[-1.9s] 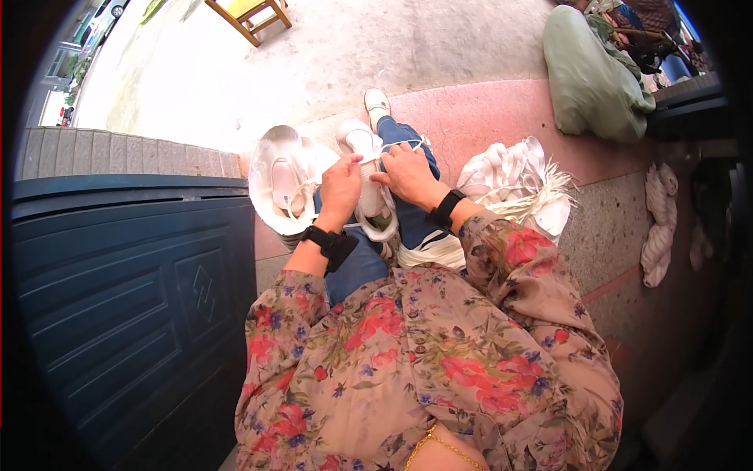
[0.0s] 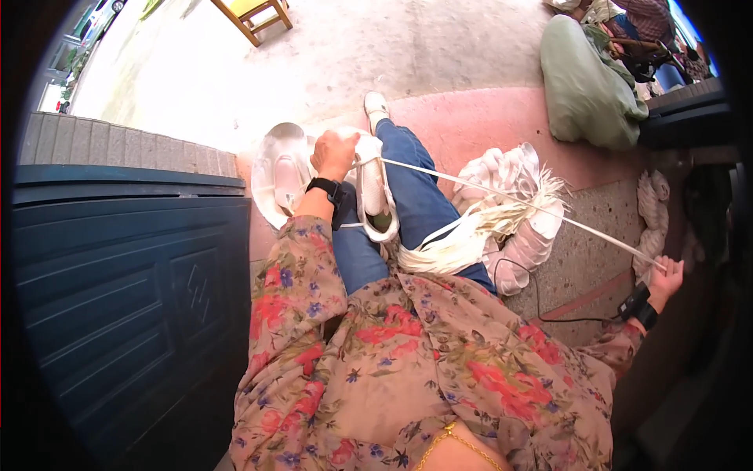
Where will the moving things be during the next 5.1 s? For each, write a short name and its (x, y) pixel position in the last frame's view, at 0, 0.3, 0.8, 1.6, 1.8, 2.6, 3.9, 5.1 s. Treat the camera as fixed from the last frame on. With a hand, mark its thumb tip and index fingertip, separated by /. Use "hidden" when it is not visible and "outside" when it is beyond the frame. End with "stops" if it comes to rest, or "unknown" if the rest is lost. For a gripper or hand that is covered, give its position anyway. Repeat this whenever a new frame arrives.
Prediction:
white shoe upper: (373, 186) (378, 184) (375, 181) (379, 178) (378, 179) (381, 180) (375, 170) (376, 185)
flat white shoelace: (506, 197) (498, 200) (393, 166) (399, 165) (398, 166) (386, 163) (405, 192) (377, 164)
left hand: (357, 135)/(340, 142) (366, 135)/(349, 141) (360, 181)/(362, 177) (367, 158)/(366, 160) (369, 163)/(368, 164) (377, 174)/(366, 167) (404, 213)/(418, 194) (335, 163)/(340, 150)
right hand: (681, 255)/(673, 271) (647, 261)/(643, 266) (477, 179)/(470, 178) (388, 178)/(379, 185) (388, 182)/(378, 181) (381, 167)/(384, 170) (437, 227)/(443, 229) (398, 200)/(389, 203)

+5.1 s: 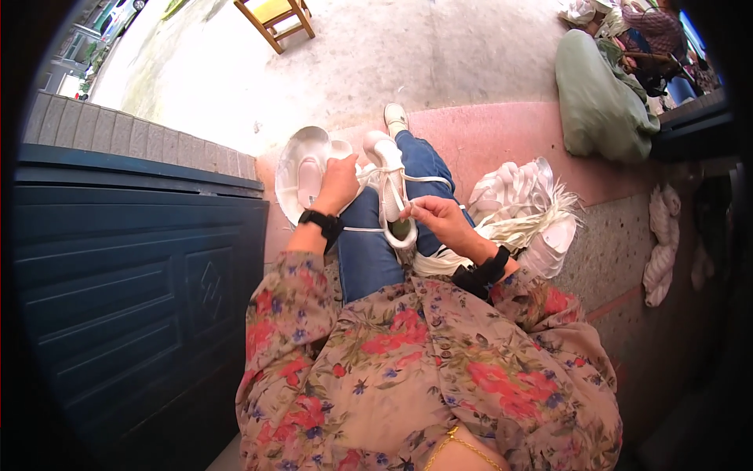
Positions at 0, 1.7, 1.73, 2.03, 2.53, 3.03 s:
flat white shoelace: (394, 174) (418, 171) (419, 171) (416, 172) (410, 173) (389, 173)
left hand: (353, 171)/(359, 159) (395, 171)/(389, 159) (395, 171)/(389, 160) (387, 177)/(383, 167) (371, 184)/(369, 169) (357, 172)/(359, 167)
right hand: (414, 209)/(404, 212) (425, 214)/(422, 210) (417, 223)/(414, 218) (404, 208)/(402, 203) (407, 205)/(407, 203) (408, 189)/(405, 186)

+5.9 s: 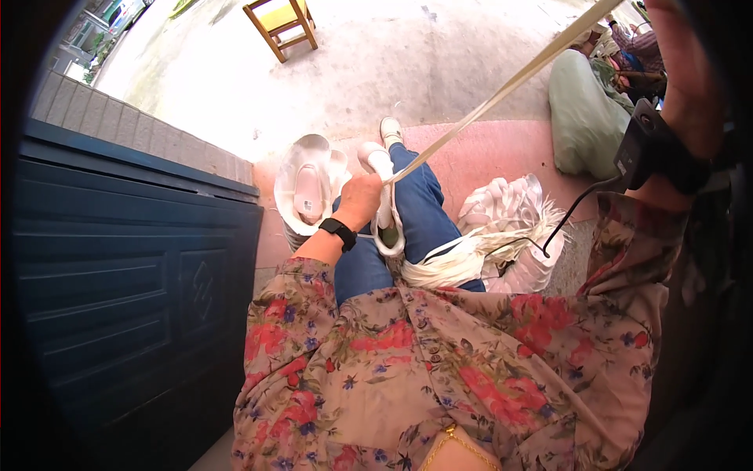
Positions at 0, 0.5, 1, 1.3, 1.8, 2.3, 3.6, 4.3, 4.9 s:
white shoe upper: (385, 199) (381, 201) (382, 210) (382, 211) (384, 202) (384, 203) (401, 203) (378, 206) (390, 200)
flat white shoelace: hidden hidden (499, 120) (509, 138) (405, 188) (398, 183) (423, 193) (388, 190) (401, 188)
left hand: (376, 188)/(373, 190) (373, 160)/(376, 160) (389, 179)/(388, 176) (387, 176)/(388, 173) (371, 161)/(359, 165) (377, 160)/(373, 164) (392, 177)/(393, 181) (370, 170)/(367, 174) (383, 158)/(377, 163)

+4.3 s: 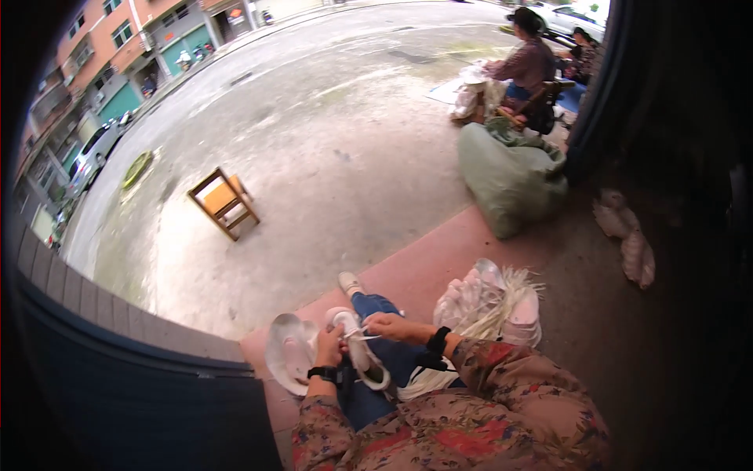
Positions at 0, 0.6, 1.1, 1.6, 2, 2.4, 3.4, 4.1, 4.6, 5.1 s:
flat white shoelace: (361, 334) (371, 329) (393, 324) (386, 283) (388, 265) (385, 351) (379, 328) stops
left hand: (342, 324)/(341, 327) (349, 311)/(345, 316) (329, 345)/(330, 346) (345, 337)/(346, 337) (361, 318)/(362, 316) (360, 329)/(361, 326) (350, 329)/(348, 327) (350, 328)/(350, 321) (353, 336)/(355, 320) (348, 336)/(350, 318)
right hand: (370, 329)/(369, 334) (383, 309)/(385, 319) (432, 258)/(423, 261) (505, 87)/(471, 71) (464, 63)/(432, 95) (406, 293)/(403, 303) (374, 363)/(375, 359) stops

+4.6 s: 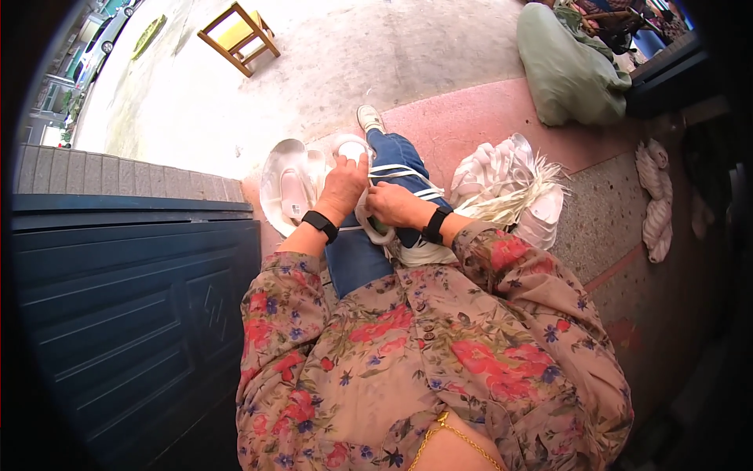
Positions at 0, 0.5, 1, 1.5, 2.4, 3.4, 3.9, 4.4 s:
flat white shoelace: (392, 171) (391, 170) (392, 170) (376, 170) (367, 170) hidden hidden (406, 115)
left hand: (357, 174)/(362, 156) (352, 174)/(357, 152) (351, 174)/(357, 149) (338, 172)/(328, 160) (341, 151)/(329, 151) (344, 154)/(338, 157) (362, 153)/(358, 145) (226, 143)/(234, 153)
right hand: (371, 209)/(375, 207) (371, 209)/(374, 206) (370, 209)/(375, 206) (368, 207)/(375, 205) (374, 187)/(379, 185) unknown

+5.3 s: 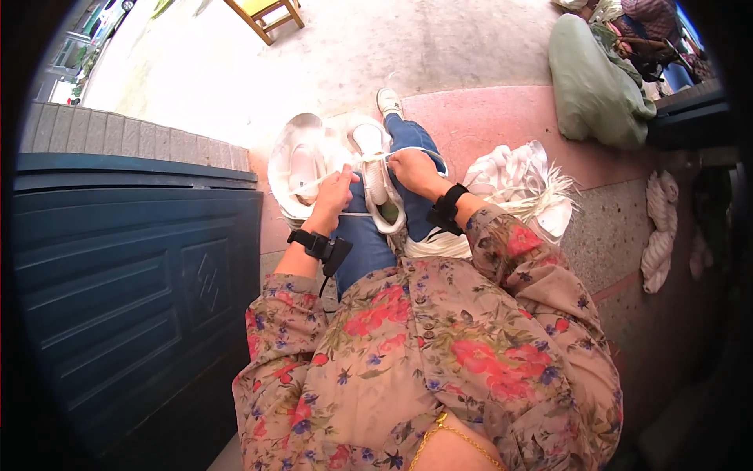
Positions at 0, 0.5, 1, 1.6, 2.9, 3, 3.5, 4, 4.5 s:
flat white shoelace: (379, 157) (373, 160) (386, 158) (393, 156) (451, 138) (484, 146) (470, 159) (405, 163) (409, 160)
left hand: (348, 168)/(357, 182) (381, 180)/(386, 183) (395, 180)/(400, 184) (370, 156)/(362, 154) (355, 173)/(359, 177) (358, 172)/(363, 178) (360, 180)/(366, 183) (364, 174)/(365, 178) (371, 161)/(368, 164)
right hand: (393, 163)/(395, 167) (389, 163)/(389, 167) (395, 164)/(398, 162) (400, 166)/(407, 161) (566, 101)/(561, 100) (674, 131)/(673, 126) (676, 133)/(677, 143) (382, 188)/(377, 184) (387, 181)/(380, 165)

